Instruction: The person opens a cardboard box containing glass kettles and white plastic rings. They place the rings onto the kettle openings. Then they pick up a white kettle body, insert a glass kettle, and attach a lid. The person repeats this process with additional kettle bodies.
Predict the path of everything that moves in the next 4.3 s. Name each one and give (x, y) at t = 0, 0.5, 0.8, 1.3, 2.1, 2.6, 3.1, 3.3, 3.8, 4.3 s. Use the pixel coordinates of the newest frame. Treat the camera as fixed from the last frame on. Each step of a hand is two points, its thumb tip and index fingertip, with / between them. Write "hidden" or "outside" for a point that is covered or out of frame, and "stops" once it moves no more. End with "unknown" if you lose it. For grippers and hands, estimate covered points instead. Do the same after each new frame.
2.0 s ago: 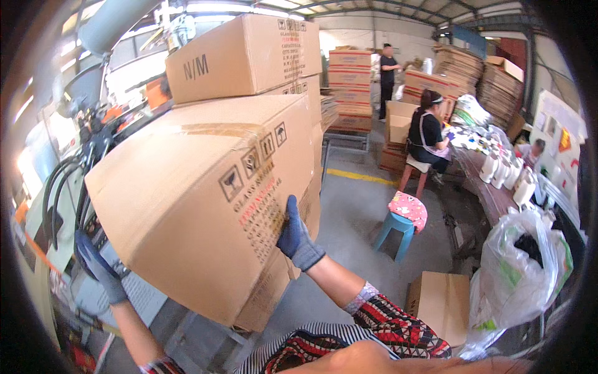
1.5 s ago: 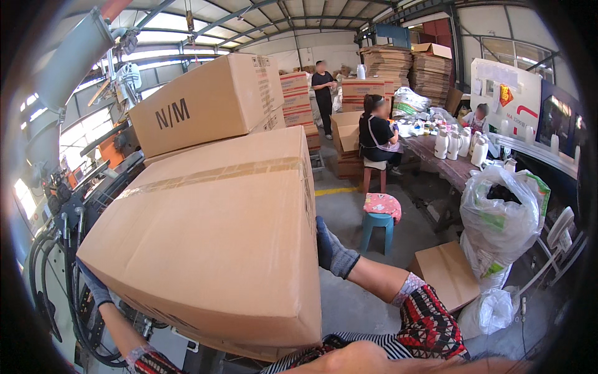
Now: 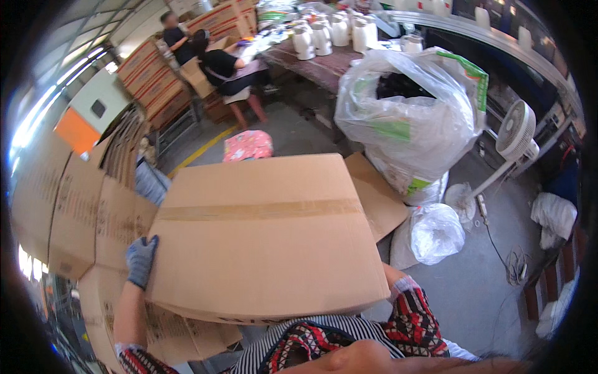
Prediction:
cardboard box of glass kettle liners: (262, 238) (356, 194) (359, 201) (350, 180) (352, 181) (349, 185) (338, 173) (338, 182) (342, 175) (352, 193)
small knife: hidden hidden hidden hidden hidden hidden (339, 153) (333, 165) (345, 149) (345, 190)
left hand: (156, 238)/(148, 247) (310, 154)/(302, 153) (326, 173)/(319, 167) (336, 172)/(331, 172) (336, 177)/(330, 178) (338, 178)/(333, 177) (330, 175)/(327, 167) (327, 173)/(322, 170) (326, 169)/(324, 171) (316, 167)/(315, 169)
right hand: (374, 255)/(362, 259) (391, 255)/(384, 258) (405, 262)/(400, 266) (331, 96)/(333, 87) (370, 79)/(372, 81) (375, 86)/(379, 89) (342, 155)/(339, 151) (337, 160)/(334, 162) (346, 148)/(346, 147) (346, 194)/(346, 194)

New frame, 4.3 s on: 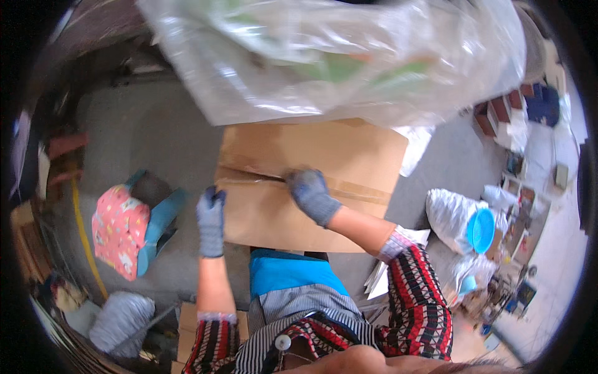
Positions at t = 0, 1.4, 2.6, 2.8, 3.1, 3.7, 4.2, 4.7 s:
cardboard box of glass kettle liners: (308, 187) (286, 178) (327, 222) (327, 211) (314, 222) (304, 190) (299, 174) (266, 174)
small knife: (285, 178) (386, 229) hidden hidden hidden hidden (409, 181) (225, 148)
left hand: (223, 192)/(220, 189) (178, 156)/(168, 145) (236, 186)/(239, 170) (210, 200)/(213, 184) (181, 224)/(183, 211) (187, 178)/(193, 170) (223, 161)/(221, 151) (233, 177)/(219, 170)
right hand: (294, 186)/(291, 182) (379, 231)/(373, 231) (391, 266)/(389, 260) (396, 243)/(395, 238) (406, 235)/(403, 229) (415, 214)/(416, 212) (399, 181)/(399, 181) (225, 137)/(218, 137)

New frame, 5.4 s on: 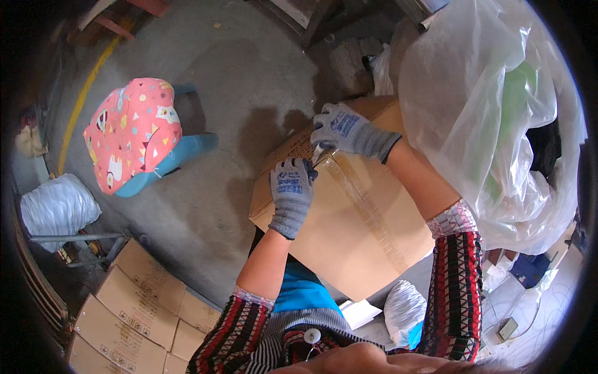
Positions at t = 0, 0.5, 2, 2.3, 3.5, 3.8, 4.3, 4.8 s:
cardboard box of glass kettle liners: (346, 201) (351, 201) (342, 204) (343, 202) (340, 198) (365, 223) (382, 228) (363, 229)
small knife: (318, 152) (335, 144) (394, 265) (396, 262) (313, 293) (356, 263) outside hidden
left hand: (312, 173)/(303, 167) (315, 179)/(306, 173) (309, 115)/(300, 112) (306, 110)/(299, 110) (265, 205)/(277, 203) (276, 238)/(276, 227) outside (321, 157)/(336, 125)
right hand: (329, 143)/(318, 141) (342, 130)/(333, 131) (397, 266)/(392, 264) (398, 265)/(393, 262) (314, 297)/(316, 291) (352, 271)/(351, 258) (370, 243)/(364, 231) (399, 238)/(393, 233)

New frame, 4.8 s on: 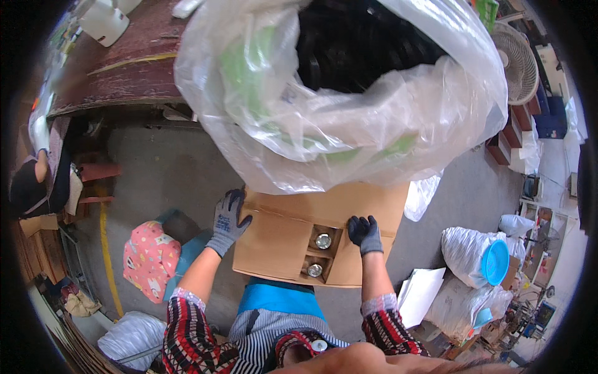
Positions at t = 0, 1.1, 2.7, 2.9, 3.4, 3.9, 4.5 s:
cardboard box of glass kettle liners: (318, 232) (325, 237) (308, 240) (317, 226) (322, 231) stops
left hand: (245, 212)/(236, 189) (248, 157)/(239, 151) (255, 197)/(256, 188) (266, 172)/(257, 173) (260, 159)/(254, 162) (243, 170)/(234, 169) (269, 161)/(260, 154)
right hand: (370, 214)/(361, 213) (415, 205)/(414, 201) (309, 174)/(308, 164) (341, 144)/(337, 133) (346, 182)/(350, 162) (319, 194)/(332, 163) (356, 156)/(362, 143)

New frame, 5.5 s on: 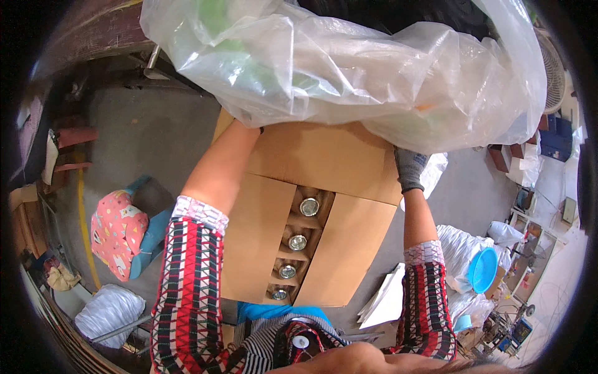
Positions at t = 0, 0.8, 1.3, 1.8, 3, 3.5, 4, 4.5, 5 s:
cardboard box of glass kettle liners: (304, 220) (295, 230) (293, 239) (312, 214) (289, 195) (269, 198) (335, 201) (326, 203) (327, 203)
left hand: (281, 94)/(270, 82) (271, 106)/(261, 91) (233, 157)/(224, 138) (238, 195)/(213, 178) (193, 169)/(191, 166) (166, 180)/(155, 176) (305, 183)/(293, 165) (394, 228)/(385, 222) (397, 221)/(390, 221)
right hand: (394, 135)/(404, 125) (374, 143)/(388, 131) (375, 171)/(381, 163) (336, 218)/(341, 201) (381, 220)/(373, 217) (421, 165)/(419, 162) (398, 162)/(403, 157) (381, 155)/(387, 151) (408, 164)/(411, 161)

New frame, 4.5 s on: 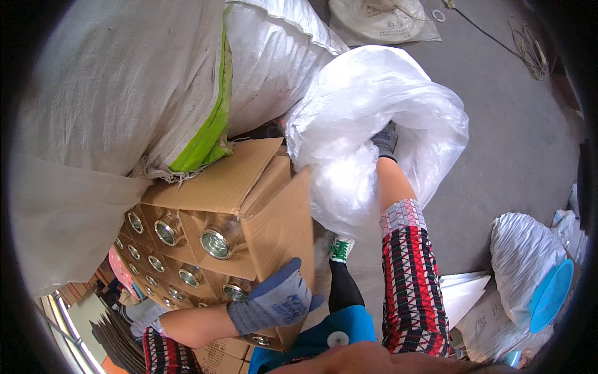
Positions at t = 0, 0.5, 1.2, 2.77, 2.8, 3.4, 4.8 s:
cardboard box of glass kettle liners: (210, 252) (211, 254) (183, 264) (188, 262) stops
bunch of white plastic rings: hidden (418, 142) (329, 336) (266, 344) (249, 339) (218, 295) (242, 337)
small bunch of white plastic rings: hidden hidden hidden (211, 306) (214, 306) (192, 293) (223, 324)
left hand: (310, 297)/(288, 287) (317, 286)/(300, 285) (239, 313)/(242, 282) (206, 310)/(206, 297) (208, 310)/(208, 297) (189, 295)/(191, 284) (232, 334)/(235, 325)
right hand: (366, 131)/(378, 120) (397, 140)/(407, 132) (303, 336)/(311, 296) (245, 342)/(248, 318) (235, 342)/(236, 318) (206, 305)/(205, 279) (249, 340)/(250, 331)

